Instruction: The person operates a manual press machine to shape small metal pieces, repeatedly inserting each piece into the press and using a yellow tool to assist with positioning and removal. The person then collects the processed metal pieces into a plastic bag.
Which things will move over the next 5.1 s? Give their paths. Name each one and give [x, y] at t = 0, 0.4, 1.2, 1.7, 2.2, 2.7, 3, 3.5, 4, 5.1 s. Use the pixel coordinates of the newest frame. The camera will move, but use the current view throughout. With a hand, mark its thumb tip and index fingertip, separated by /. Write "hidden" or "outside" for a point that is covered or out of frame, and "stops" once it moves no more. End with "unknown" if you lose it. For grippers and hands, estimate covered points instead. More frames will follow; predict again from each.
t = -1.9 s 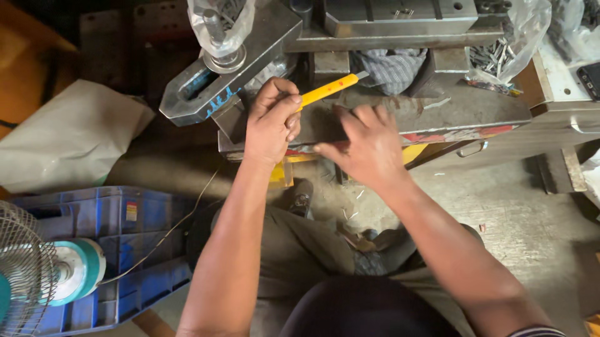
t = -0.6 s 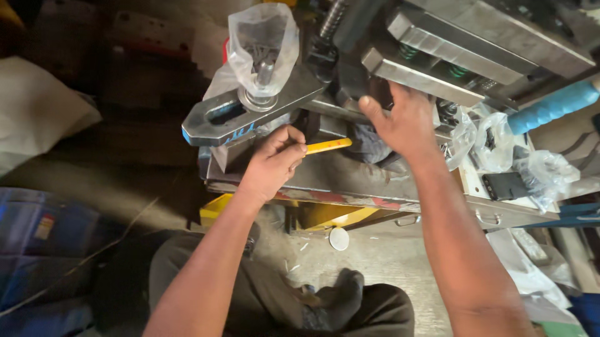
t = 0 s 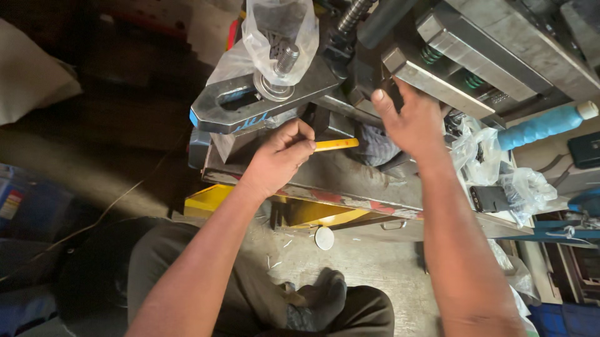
yellow utility knife: [333, 145] [333, 146] [332, 151] [324, 150] [320, 152] [312, 149] [306, 150] [310, 149] [317, 150] [339, 81]
left hand: [314, 146]/[312, 144] [314, 147]/[312, 146] [308, 155]/[305, 157] [301, 148]/[298, 147] [302, 139]/[302, 136] [291, 139]/[290, 137] [281, 140]/[280, 138] [286, 141]/[286, 137] [293, 140]/[293, 136] [320, 84]/[317, 81]
right hand: [373, 95]/[393, 70] [359, 123]/[394, 71] [363, 124]/[397, 70] [354, 124]/[391, 72] [357, 192]/[359, 187] [358, 186]/[360, 198] [356, 191]/[354, 201] [358, 186]/[355, 198] [366, 184]/[362, 197] [353, 195]/[364, 207]

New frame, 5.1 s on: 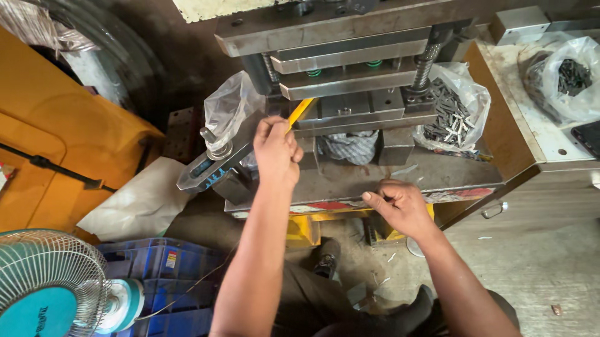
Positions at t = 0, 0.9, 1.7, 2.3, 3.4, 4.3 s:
yellow utility knife: [299, 111] [301, 112] [310, 112] [301, 150] [325, 161] [319, 168]
left hand: [285, 122]/[281, 121] [287, 125]/[283, 125] [294, 126]/[289, 125] [281, 164]/[278, 165] [311, 165]/[317, 156] [305, 176]/[303, 176]
right hand: [364, 196]/[386, 204] [366, 198]/[380, 205] [366, 198]/[383, 204] [369, 190]/[377, 190] [286, 120]/[281, 109] [323, 134]/[325, 114]

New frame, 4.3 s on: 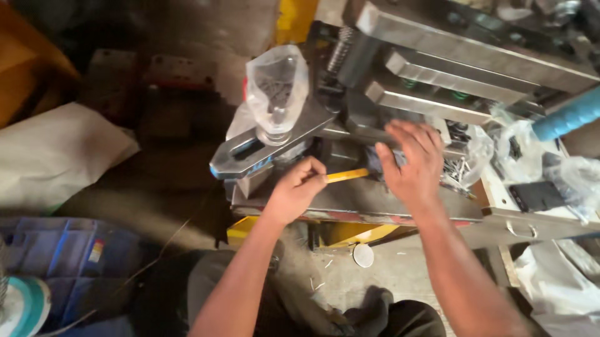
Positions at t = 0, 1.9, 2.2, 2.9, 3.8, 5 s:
yellow utility knife: [345, 175] hidden hidden [334, 175] [338, 175] [329, 171]
left hand: [327, 179]/[324, 179] [340, 156]/[335, 167] [340, 156]/[336, 165] [315, 178]/[311, 178] [319, 180]/[316, 181] [304, 175]/[300, 174]

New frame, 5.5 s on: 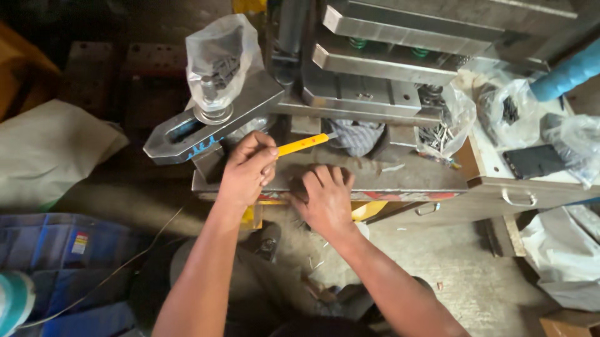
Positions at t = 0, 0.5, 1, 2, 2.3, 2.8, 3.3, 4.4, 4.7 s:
yellow utility knife: [301, 145] [306, 145] [310, 146] [314, 147] stops
left hand: [276, 149]/[272, 147] [283, 149]/[280, 150] [293, 151]/[290, 152] [302, 150]/[299, 151] stops
right hand: [289, 197]/[302, 180] [318, 192]/[320, 186] [356, 169]/[358, 163] [346, 80]/[360, 50] [345, 79]/[362, 54] [344, 75]/[366, 49] [345, 73]/[367, 49] [339, 90]/[359, 50] [348, 105]/[362, 54]

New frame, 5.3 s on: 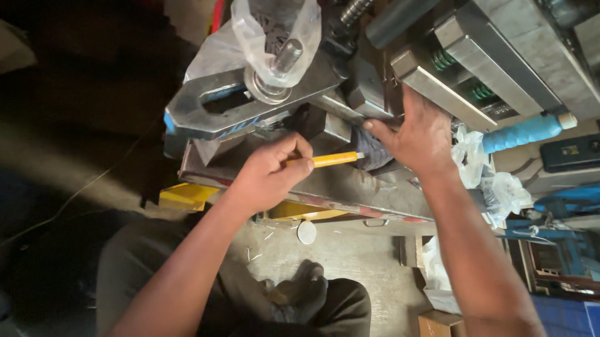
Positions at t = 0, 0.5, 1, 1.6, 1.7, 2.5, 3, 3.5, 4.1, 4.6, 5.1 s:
yellow utility knife: [332, 160] [329, 159] [321, 160] [311, 156] [308, 153] [386, 104] [376, 101] [381, 100] [339, 150] [314, 158] [319, 162]
left hand: [311, 166]/[307, 166] [307, 166]/[302, 166] [294, 167]/[292, 168] [282, 161]/[278, 160] [279, 157]/[276, 156] [375, 104]/[375, 104] [359, 105]/[358, 103] [369, 99]/[369, 98] [312, 153]/[312, 150] [286, 158]/[285, 156] [292, 163]/[289, 161]
right hand: [365, 125]/[403, 71] [371, 127]/[399, 77] [369, 113]/[393, 76] [353, 121]/[383, 91] [354, 122]/[384, 82] [358, 199]/[363, 199] [360, 202]/[366, 203] [361, 202]/[364, 196] [378, 198]/[388, 188] [382, 134]/[421, 98] [385, 148]/[425, 110]

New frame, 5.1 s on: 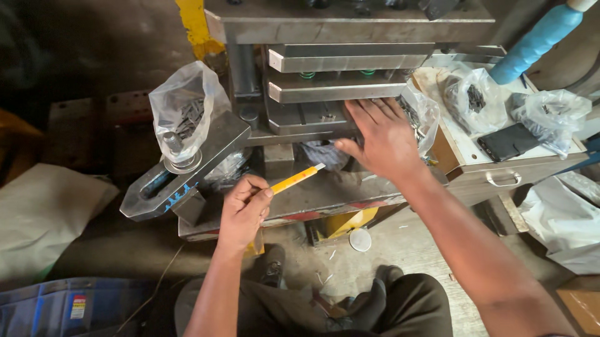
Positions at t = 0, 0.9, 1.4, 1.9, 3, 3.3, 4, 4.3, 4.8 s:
left hand: [270, 192]/[267, 191] [264, 191]/[262, 190] [260, 194]/[256, 190] [268, 191]/[265, 190] [278, 190]/[274, 191] [282, 190]/[279, 192] [286, 190]/[283, 192] [287, 191]/[283, 193] [281, 194]/[276, 195]
right hand: [334, 145]/[349, 98] [372, 129]/[379, 117] [442, 130]/[448, 119] [366, 138]/[366, 116] [371, 121]/[370, 108] [352, 133]/[365, 95] [329, 111]/[350, 79] [327, 110]/[354, 82] [328, 113]/[351, 87]

